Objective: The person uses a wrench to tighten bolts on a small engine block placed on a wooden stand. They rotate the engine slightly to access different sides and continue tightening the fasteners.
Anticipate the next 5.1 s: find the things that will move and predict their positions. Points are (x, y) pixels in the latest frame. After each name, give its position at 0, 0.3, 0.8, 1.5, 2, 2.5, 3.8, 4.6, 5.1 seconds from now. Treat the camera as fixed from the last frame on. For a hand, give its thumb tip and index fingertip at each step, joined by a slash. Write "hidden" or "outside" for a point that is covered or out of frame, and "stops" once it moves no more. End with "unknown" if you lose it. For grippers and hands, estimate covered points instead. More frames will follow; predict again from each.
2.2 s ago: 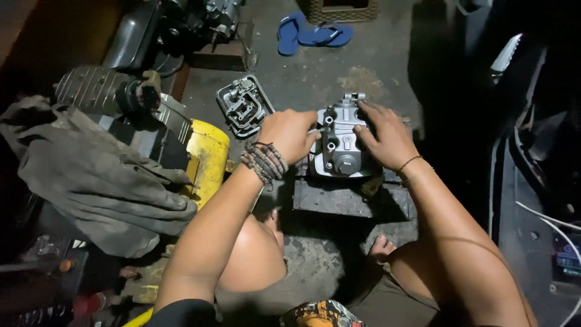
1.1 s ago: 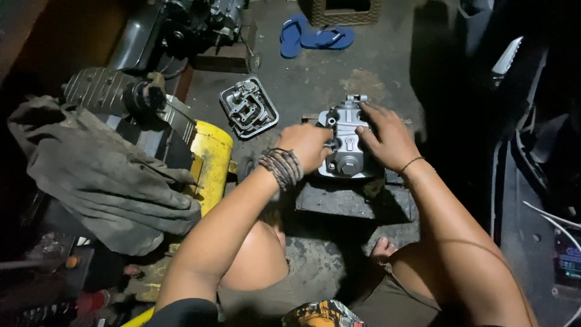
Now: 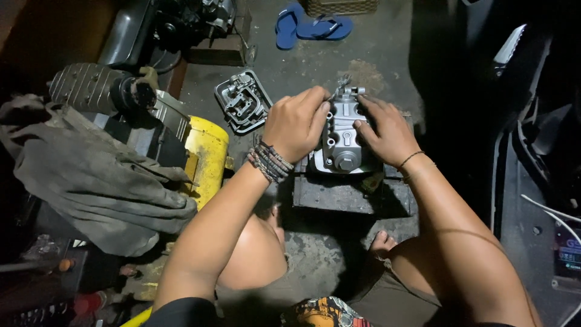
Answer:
small thin-handled cleaning brush: (333, 94) (318, 140) (321, 102) (302, 110) (311, 150) (312, 82) (319, 119) (323, 142) (328, 127)
left hand: (327, 103)/(325, 105) (310, 144)/(312, 139) (311, 108)/(302, 117) (296, 114)/(290, 117) (308, 147)/(294, 152) (305, 91)/(310, 95) (313, 120)/(316, 123) (315, 141)/(311, 144) (319, 131)/(322, 137)

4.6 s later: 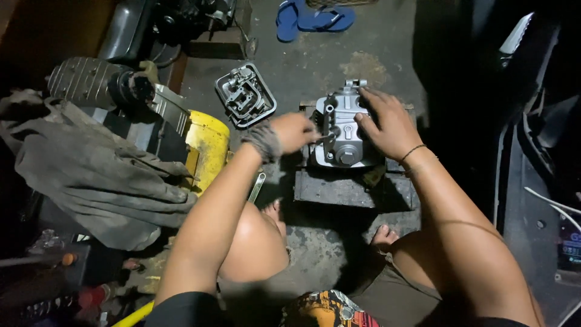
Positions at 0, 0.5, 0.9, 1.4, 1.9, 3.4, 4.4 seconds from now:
small thin-handled cleaning brush: (323, 137) (328, 121) (302, 118) (291, 124) (298, 131) (316, 104) (294, 103)
left hand: (315, 136)/(311, 139) (318, 125)/(321, 132) (294, 117)/(287, 122) (286, 123)/(276, 129) (295, 129)/(283, 134) (311, 104)/(309, 115) (290, 103)/(283, 109)

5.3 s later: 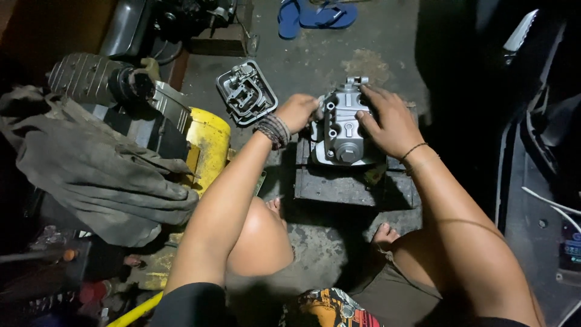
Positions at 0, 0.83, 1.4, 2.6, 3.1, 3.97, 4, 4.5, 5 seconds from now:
small thin-handled cleaning brush: (323, 99) (310, 103) (290, 116) (301, 103) (295, 116) (325, 93) (328, 94) (309, 95) (299, 99)
left hand: (316, 102)/(320, 110) (307, 107)/(306, 119) (288, 114)/(282, 120) (298, 104)/(293, 114) (293, 113)/(285, 123) (318, 96)/(323, 109) (322, 96)/(326, 109) (304, 95)/(307, 110) (294, 99)/(296, 117)

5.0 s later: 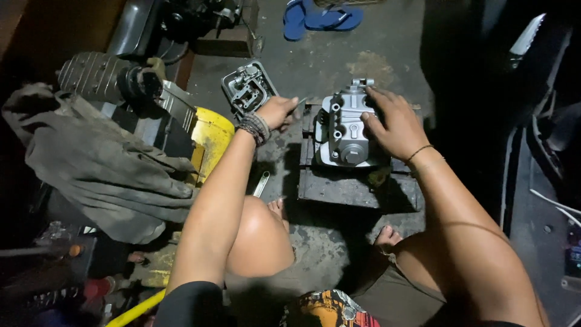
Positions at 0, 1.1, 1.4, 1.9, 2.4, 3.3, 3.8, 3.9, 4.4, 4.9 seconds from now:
small thin-handled cleaning brush: (301, 101) (302, 103) (320, 121) (328, 110) (319, 100) (296, 118) (300, 125) (305, 118) (301, 131) (321, 131)
left hand: (296, 100)/(298, 118) (299, 103)/(294, 117) (317, 121)/(308, 133) (325, 108)/(320, 128) (318, 98)/(311, 122) (290, 112)/(283, 129) (296, 120)/(283, 136) (299, 115)/(290, 133) (297, 128)/(285, 140) (321, 136)/(304, 142)

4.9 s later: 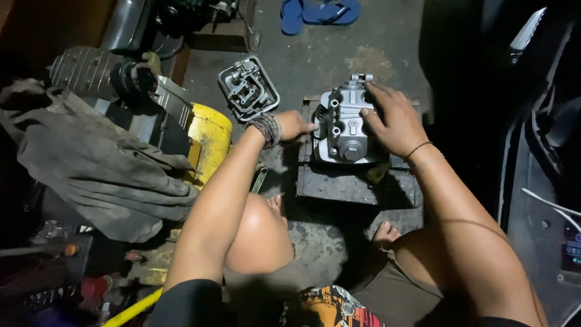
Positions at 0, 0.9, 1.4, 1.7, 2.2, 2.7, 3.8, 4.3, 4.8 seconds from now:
small thin-handled cleaning brush: (318, 127) (322, 115) (309, 130) (331, 143) (319, 142) (311, 124) (328, 175) (330, 176) (330, 181)
left hand: (317, 132)/(301, 138) (314, 114)/(304, 133) (303, 126)/(291, 142) (324, 142)/(311, 155) (314, 140)/(303, 146) (304, 121)/(292, 138) (323, 174)/(311, 174) (327, 173)/(314, 175) (329, 178)/(318, 178)

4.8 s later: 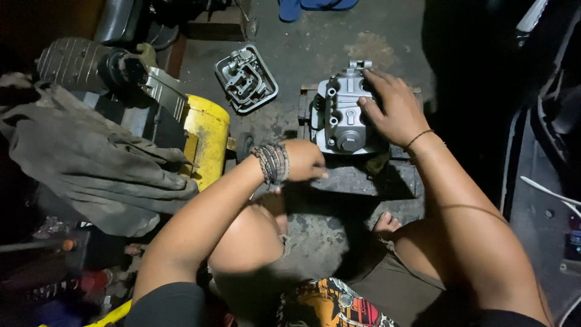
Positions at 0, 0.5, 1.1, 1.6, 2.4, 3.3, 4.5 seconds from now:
small thin-handled cleaning brush: (328, 176) (318, 153) (314, 146) (306, 124) (333, 172) (317, 144) (326, 163)
left hand: (326, 173)/(316, 173) (317, 151)/(303, 153) (312, 145)/(301, 148) (299, 125)/(289, 128) (327, 171)/(315, 171) (314, 140)/(300, 143) (322, 159)/(311, 162)

